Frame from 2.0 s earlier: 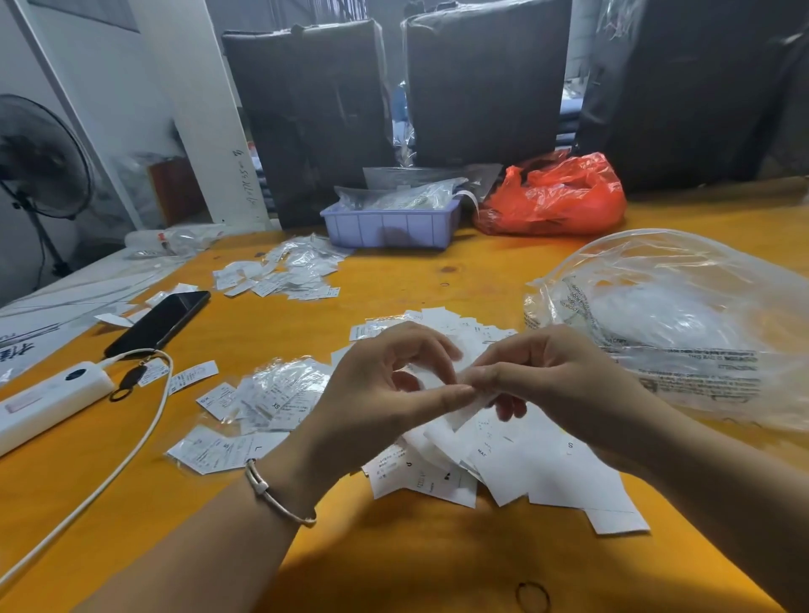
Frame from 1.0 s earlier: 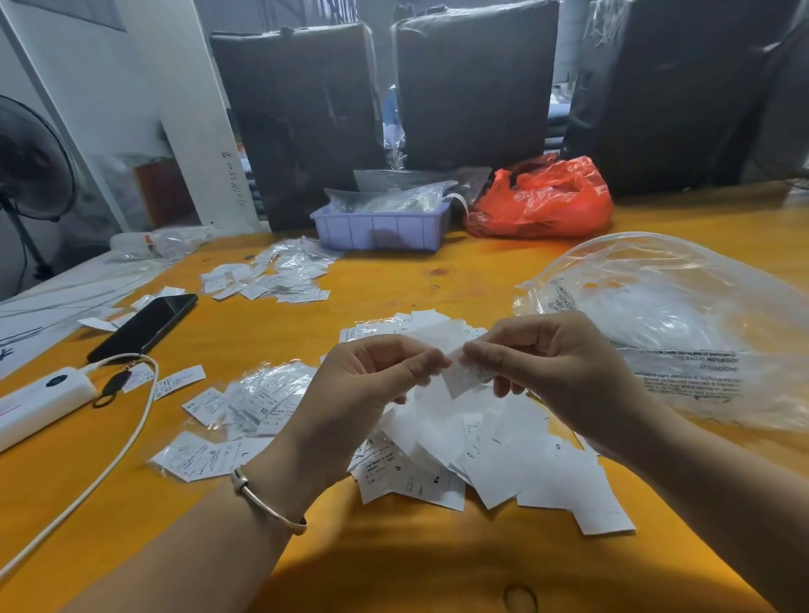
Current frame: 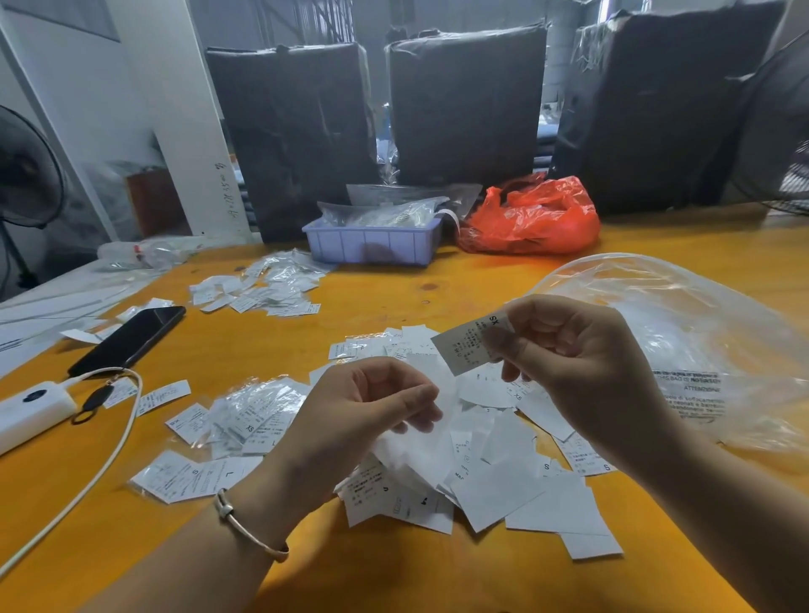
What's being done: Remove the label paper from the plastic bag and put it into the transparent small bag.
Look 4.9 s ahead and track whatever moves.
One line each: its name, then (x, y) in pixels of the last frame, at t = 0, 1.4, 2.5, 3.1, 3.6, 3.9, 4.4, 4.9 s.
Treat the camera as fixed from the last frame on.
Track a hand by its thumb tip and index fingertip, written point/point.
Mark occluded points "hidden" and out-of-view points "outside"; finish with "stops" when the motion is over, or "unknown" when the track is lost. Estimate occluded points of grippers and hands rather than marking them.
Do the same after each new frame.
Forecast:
white printed paper label: (473, 343) (471, 365) (475, 366) (465, 388) (444, 390) (429, 391) (428, 398) (275, 403)
small transparent bag: (430, 386) (439, 401) (442, 408) (443, 403) (440, 396) (429, 392) (428, 398) (278, 403)
left hand: (434, 387)/(437, 397) (441, 397)/(447, 401) (441, 392)/(454, 404) (437, 389)/(450, 407) (442, 397)/(452, 405) (437, 387)/(447, 391) (424, 375)/(440, 386) (272, 380)/(287, 380)
right hand: (486, 334)/(482, 339) (486, 348)/(479, 357) (493, 343)/(481, 353) (481, 378)/(474, 378) (468, 379)/(462, 355) (456, 380)/(446, 366) (460, 379)/(459, 347) (590, 336)/(590, 320)

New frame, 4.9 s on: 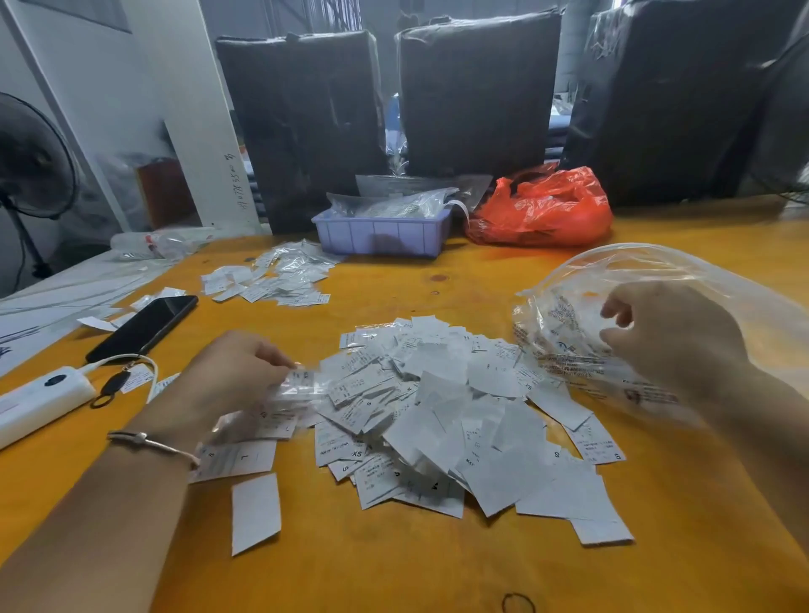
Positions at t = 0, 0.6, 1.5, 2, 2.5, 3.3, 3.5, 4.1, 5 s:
small transparent bag: hidden hidden (590, 325) (558, 289) (451, 385) (431, 377) (432, 371) (408, 360) (425, 370)
white paper label marked L: (508, 476) (508, 476) (508, 476) (508, 476) (508, 476) (506, 480) (510, 476) (503, 359) (496, 357)
left hand: (285, 367)/(300, 367) (313, 343)/(310, 339) (402, 370)/(408, 366) (425, 382)/(425, 333) (452, 391)/(450, 339) (426, 374)/(424, 383) (418, 377)/(416, 374) (419, 368)/(416, 357) (424, 381)/(423, 362)
right hand: (603, 326)/(603, 310) (619, 319)/(622, 338) (629, 315)/(615, 323) (564, 286)/(565, 281) (459, 397)/(447, 391) (507, 505)/(496, 457) (512, 482)/(504, 449) (516, 372)/(497, 361) (490, 359)/(485, 294)

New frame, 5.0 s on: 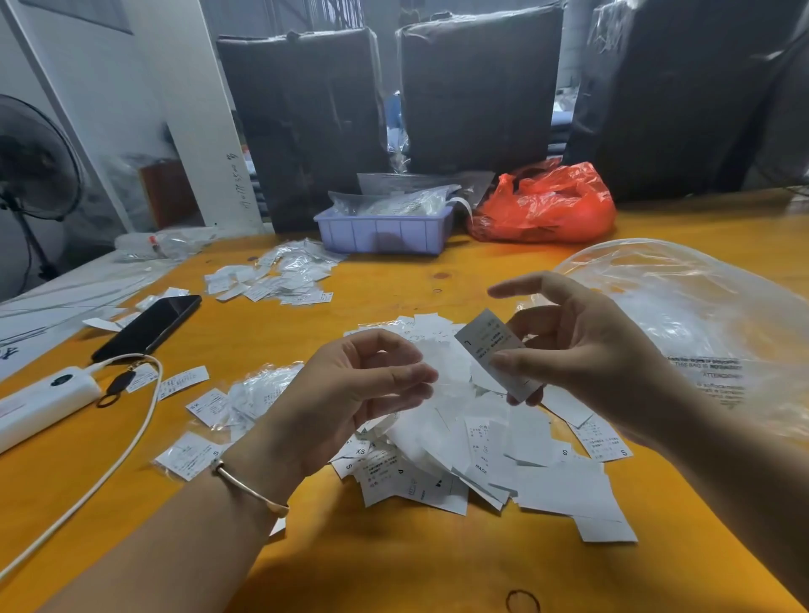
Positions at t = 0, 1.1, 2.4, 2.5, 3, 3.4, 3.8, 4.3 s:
small transparent bag: (427, 368) (417, 378) (415, 378) (421, 371) (440, 388) (441, 374) stops
white paper label marked L: (498, 354) (503, 352) (492, 385) (494, 375) (497, 390) (508, 333) (516, 309) (507, 335)
left hand: (426, 379)/(425, 360) (436, 376)/(441, 348) (438, 381)/(440, 351) (437, 384)/(439, 346) (453, 409)/(447, 391) (436, 370)/(443, 376) (442, 378)/(444, 368) (444, 375)/(447, 365)
right hand: (493, 356)/(487, 291) (493, 343)/(489, 317) (477, 372)/(462, 366) (481, 366)/(467, 371) (464, 382)/(472, 394) (500, 357)/(478, 301) (511, 319)/(509, 299) (495, 338)/(493, 314)

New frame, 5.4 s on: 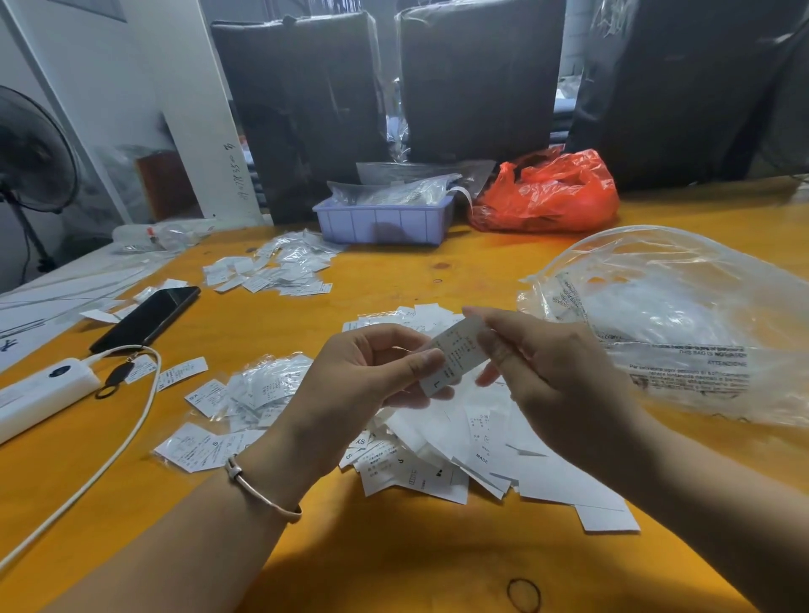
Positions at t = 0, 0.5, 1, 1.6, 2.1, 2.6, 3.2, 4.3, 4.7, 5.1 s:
small transparent bag: (440, 364) (421, 385) (438, 385) (274, 381) hidden hidden hidden hidden hidden hidden
white paper label marked L: (454, 354) (421, 385) (438, 388) (274, 381) hidden hidden hidden hidden hidden hidden
small transparent bag: hidden hidden hidden hidden hidden (605, 321) (596, 296) (508, 340) (459, 374) (439, 360)
left hand: (440, 355)/(443, 353) (441, 357)/(447, 358) (438, 349)/(439, 351) (284, 342)/(284, 345) (307, 314)/(308, 311) (367, 336)/(375, 334) (385, 347)/(393, 341) (416, 365)/(417, 371) (452, 383)/(448, 366) (410, 352)/(415, 358)
right hand: (479, 332)/(452, 303) (430, 390)/(419, 327) (465, 365)/(450, 342) (491, 345)/(482, 336) (587, 311)/(601, 304) (615, 316)/(620, 322) (603, 273)/(615, 291) (535, 320)/(537, 300) (480, 369)/(475, 334) (623, 277)/(615, 269)

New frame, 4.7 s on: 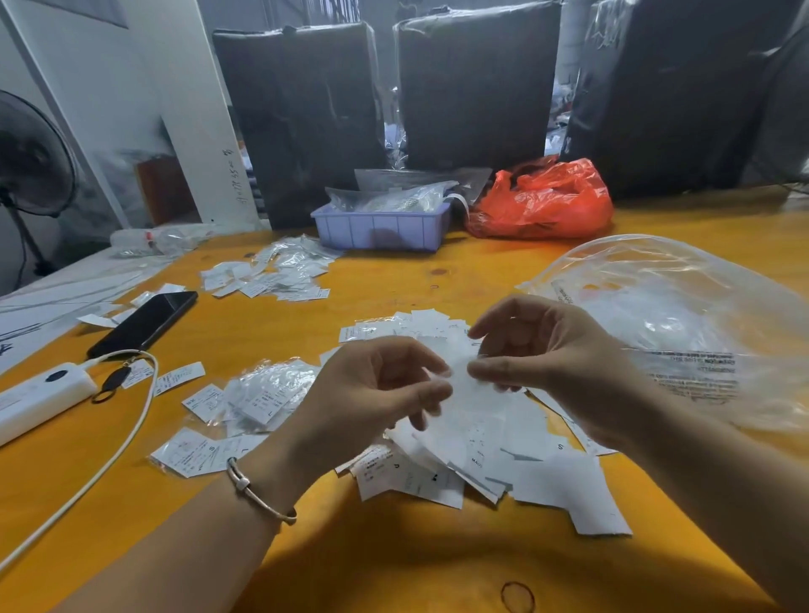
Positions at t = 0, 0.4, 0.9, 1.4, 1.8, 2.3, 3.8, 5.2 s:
small transparent bag: (455, 379) (435, 366) (436, 363) (434, 363) (413, 355) (415, 360) (425, 358) (434, 364)
white paper label marked M: hidden hidden hidden hidden (471, 443) (468, 441) (482, 362) (498, 302)
left hand: (448, 389)/(445, 371) (407, 357)/(412, 364) (414, 359)/(413, 371) (407, 366)/(402, 363) (400, 354)/(401, 345) (389, 350)/(394, 345) (421, 364)/(405, 375) (441, 378)/(430, 383)
right hand: (475, 375)/(471, 340) (616, 284)/(608, 276) (631, 319)/(643, 310) (457, 421)/(453, 385) (449, 460)/(442, 419) (454, 435)/(454, 426) (488, 347)/(476, 297) (507, 312)/(522, 250)

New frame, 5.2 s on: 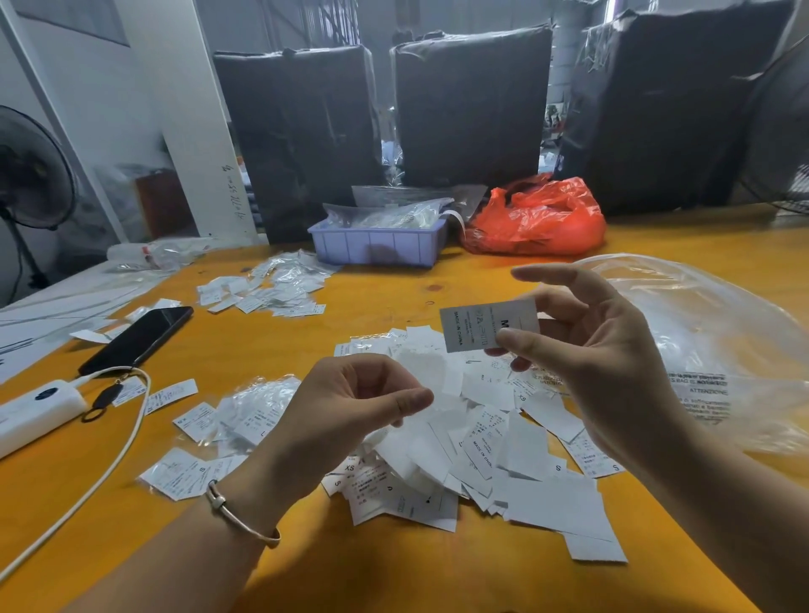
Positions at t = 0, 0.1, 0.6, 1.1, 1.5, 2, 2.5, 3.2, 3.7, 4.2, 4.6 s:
white paper label marked M: (489, 324) (487, 319) (507, 343) (498, 324) (516, 338) (497, 339) (495, 344) (490, 354) (491, 357) (511, 327) (501, 339)
left hand: (433, 399)/(422, 404) (436, 401)/(428, 408) (435, 399)/(429, 408) (435, 400)/(432, 409) (440, 411)/(437, 411) (441, 417)/(437, 416) (449, 423)/(436, 419) (446, 421)/(430, 417) (439, 409)/(429, 406) (447, 410)/(434, 407) (435, 415)/(431, 407)
right hand: (499, 333)/(513, 272) (498, 330)/(505, 266) (500, 340)/(488, 333) (492, 339)/(483, 333) (490, 352)/(497, 342) (489, 349)/(496, 341) (488, 356)/(491, 347) (484, 364)/(487, 357) (485, 367)/(486, 360) (496, 334)/(505, 331) (486, 345)/(498, 344)

